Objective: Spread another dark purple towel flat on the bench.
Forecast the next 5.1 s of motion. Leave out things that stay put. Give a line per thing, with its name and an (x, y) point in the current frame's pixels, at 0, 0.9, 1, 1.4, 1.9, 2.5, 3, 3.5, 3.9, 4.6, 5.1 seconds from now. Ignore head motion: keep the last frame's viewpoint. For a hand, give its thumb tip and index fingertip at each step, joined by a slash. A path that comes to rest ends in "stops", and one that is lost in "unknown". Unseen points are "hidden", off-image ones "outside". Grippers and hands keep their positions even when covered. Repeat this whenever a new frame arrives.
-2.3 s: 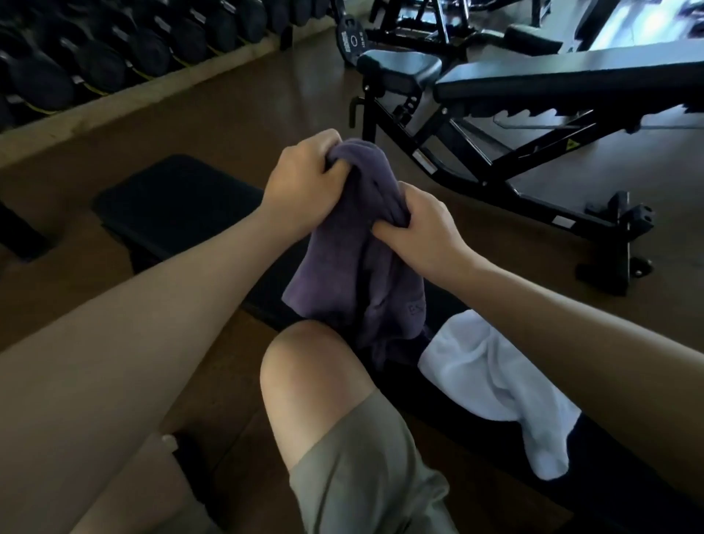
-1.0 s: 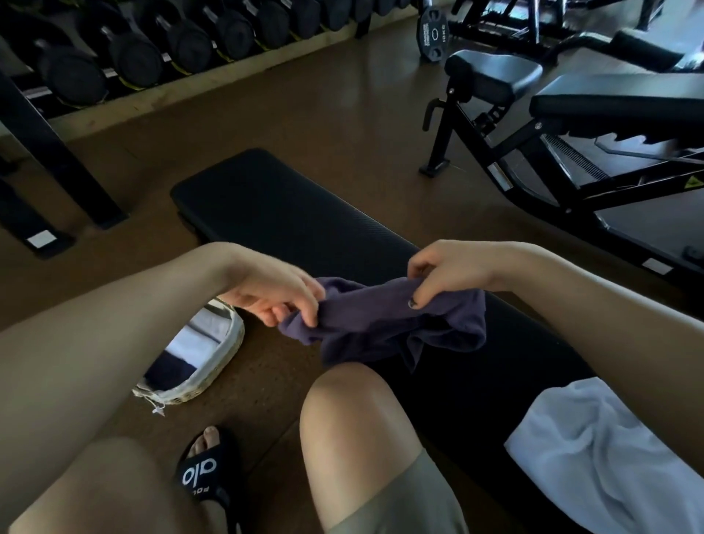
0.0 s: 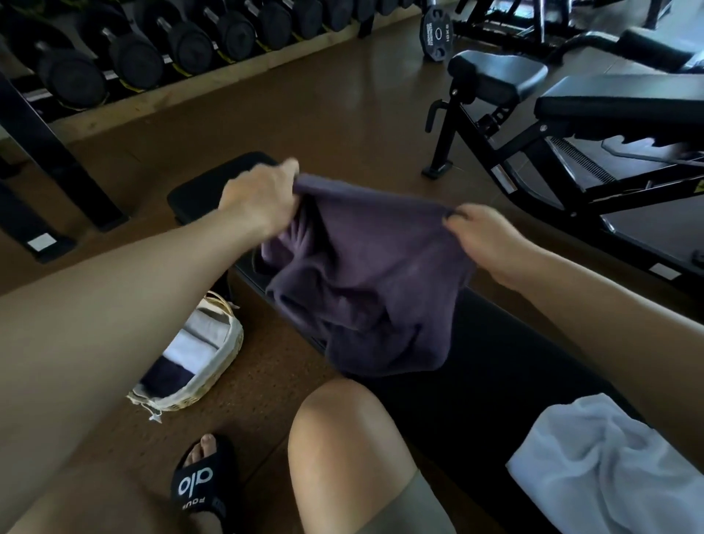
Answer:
dark purple towel: (368, 275) (369, 286) (369, 286) (359, 284) (340, 281) (340, 289) (332, 275) (330, 279) (329, 270) (333, 281) (349, 285)
left hand: (295, 184)/(290, 185) (240, 273)/(235, 263) (238, 273)/(231, 264) (296, 265)/(278, 239) (309, 275)/(299, 248) (261, 216)/(255, 204) (220, 200)/(221, 198) (267, 216)/(263, 197) (239, 208)/(224, 192) (318, 270)/(304, 242) (422, 424)/(410, 380)
right hand: (444, 218)/(434, 232) (345, 358)/(354, 359) (343, 362)/(352, 360) (349, 316)/(347, 317) (347, 313)/(345, 283) (296, 200)/(295, 190) (299, 167)/(294, 166) (267, 187)/(267, 175) (262, 186)/(264, 169) (352, 257)/(351, 233) (430, 311)/(428, 282)

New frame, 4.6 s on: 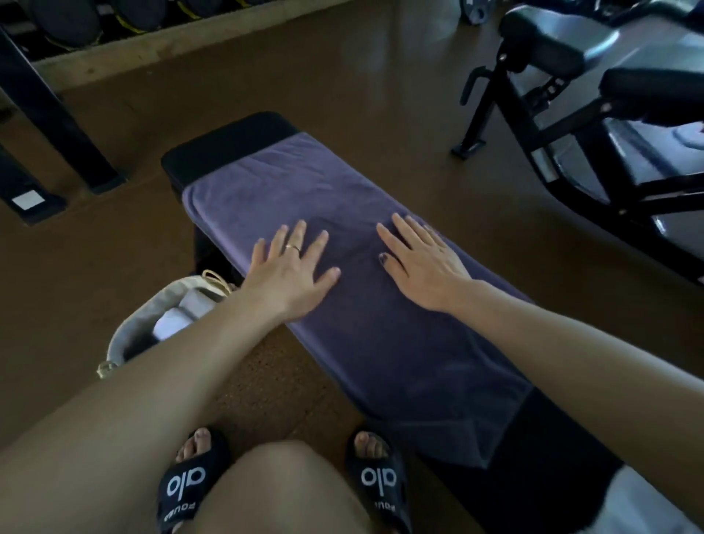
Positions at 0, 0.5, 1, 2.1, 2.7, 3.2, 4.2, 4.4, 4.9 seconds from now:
dark purple towel: (357, 281) (384, 293) (391, 304) (395, 292) (391, 286) (373, 303) (343, 269) (342, 269) (359, 278)
left hand: (340, 266)/(324, 228) (467, 483)/(451, 419) (446, 500)/(440, 488) (490, 458)/(483, 364) (447, 354)/(437, 295) (365, 258)/(363, 225) (296, 169)/(277, 143) (296, 170)/(278, 144) (272, 178)/(236, 152)
right hand: (382, 252)/(381, 221) (477, 329)/(474, 291) (550, 325)/(564, 307) (501, 338)/(502, 300) (488, 307)/(497, 269) (373, 248)/(376, 218) (296, 144)/(297, 128) (298, 136)/(306, 123) (353, 167)/(361, 154)

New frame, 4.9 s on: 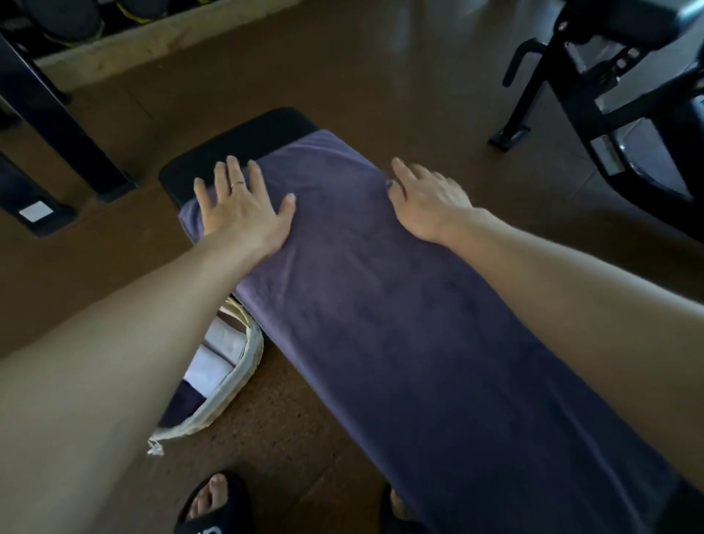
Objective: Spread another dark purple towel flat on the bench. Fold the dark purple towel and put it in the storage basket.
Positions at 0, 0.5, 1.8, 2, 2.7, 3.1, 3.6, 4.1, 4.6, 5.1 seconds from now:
dark purple towel: (401, 319) (429, 324) (443, 357) (397, 323) (332, 247) (336, 254) (319, 244) (362, 293) (412, 337) (404, 334)
left hand: (291, 195)/(247, 163) outside/(556, 408) (439, 451)/(430, 466) (318, 351)/(334, 349) (183, 203)/(200, 212) (189, 214)/(192, 224) (307, 328)/(303, 312) (349, 453)/(345, 421) (338, 389)/(321, 379) (245, 299)/(252, 298)
right hand: (391, 177)/(400, 158) (580, 329)/(587, 344) (699, 284)/(666, 250) (573, 194)/(558, 168) (338, 103)/(338, 105) (340, 132)/(355, 145) (416, 190)/(443, 213) (512, 257)/(509, 262) (541, 278)/(528, 244) (428, 189)/(422, 186)

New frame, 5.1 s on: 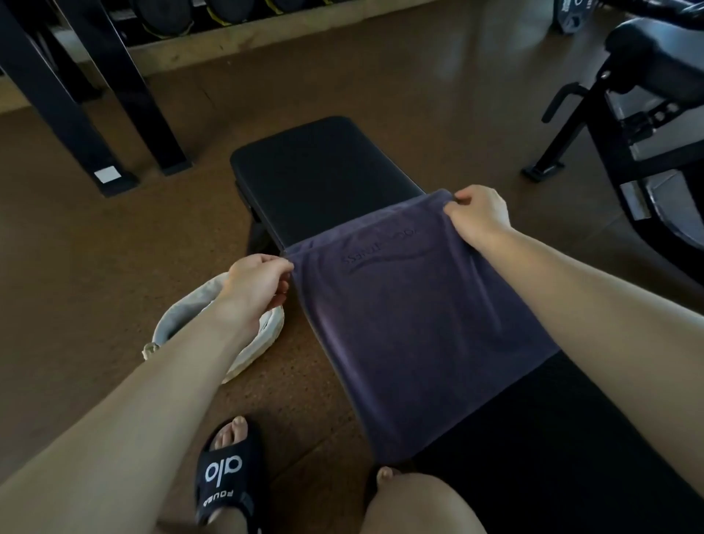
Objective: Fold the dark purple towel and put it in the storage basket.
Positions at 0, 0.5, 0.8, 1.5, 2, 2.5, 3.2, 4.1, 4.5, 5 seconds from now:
dark purple towel: (412, 319) (416, 316) (420, 317) (413, 310) (417, 310) (411, 307) (406, 299) (410, 299) stops
left hand: (288, 266)/(293, 267) (278, 241)/(289, 237) (298, 247)/(301, 244) (287, 237)/(289, 236) (295, 243)/(291, 237) (286, 230)/(289, 233) (284, 221)/(285, 225) (291, 230)/(289, 227) (289, 232)/(291, 221) (293, 238)/(300, 236)
right hand: (452, 201)/(448, 198) (460, 194)/(458, 188) (444, 196)/(439, 199) (438, 189)/(434, 191) (451, 183)/(444, 176) (439, 179)/(438, 180) (436, 177)/(435, 178) (426, 183)/(428, 178) (437, 173)/(440, 169) (444, 169)/(445, 169)

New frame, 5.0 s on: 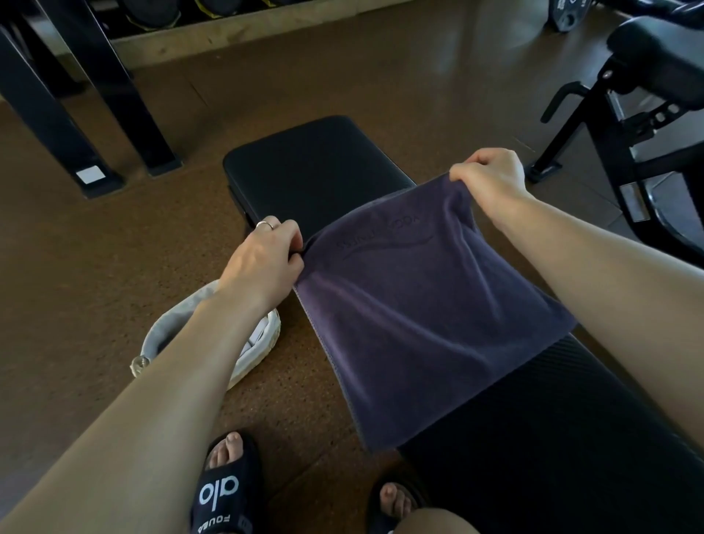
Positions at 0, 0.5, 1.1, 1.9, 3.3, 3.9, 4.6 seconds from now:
dark purple towel: (420, 308) (421, 310) (437, 307) (533, 246) (455, 357) (454, 383) (534, 403)
left hand: (293, 249)/(300, 247) (293, 241)/(300, 246) (311, 251)/(325, 256) (306, 87)/(307, 19) (321, 438)/(326, 439) (347, 472)/(362, 479) (485, 476)/(478, 467)
right hand: (452, 174)/(453, 174) (461, 181)/(461, 180) (563, 166)/(565, 165) outside (595, 434)/(603, 443) (591, 448)/(613, 469) (456, 530)/(458, 438)

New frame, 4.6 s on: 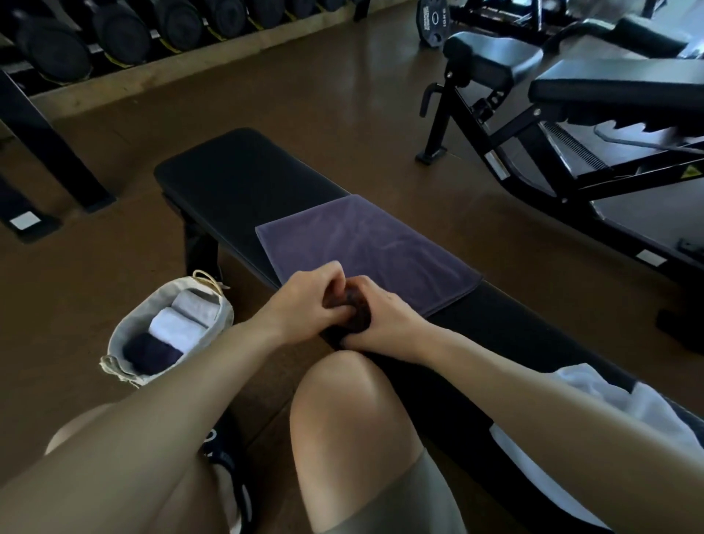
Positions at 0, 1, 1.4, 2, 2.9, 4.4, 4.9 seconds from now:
dark purple towel: (368, 255) (375, 265) (354, 282) (355, 271) (359, 268) (363, 264) (356, 266)
left hand: (353, 308)/(342, 297) (272, 256)/(279, 254) (240, 259)/(252, 268) (297, 197)/(299, 193) (297, 219)/(286, 217) (356, 267)/(365, 236) (340, 263)/(338, 232)
right hand: (339, 339)/(337, 294) (424, 322)/(417, 320) (421, 359)/(415, 352) (442, 269)/(436, 263) (438, 256)/(460, 244) (378, 286)/(390, 253) (377, 279)/(389, 248)

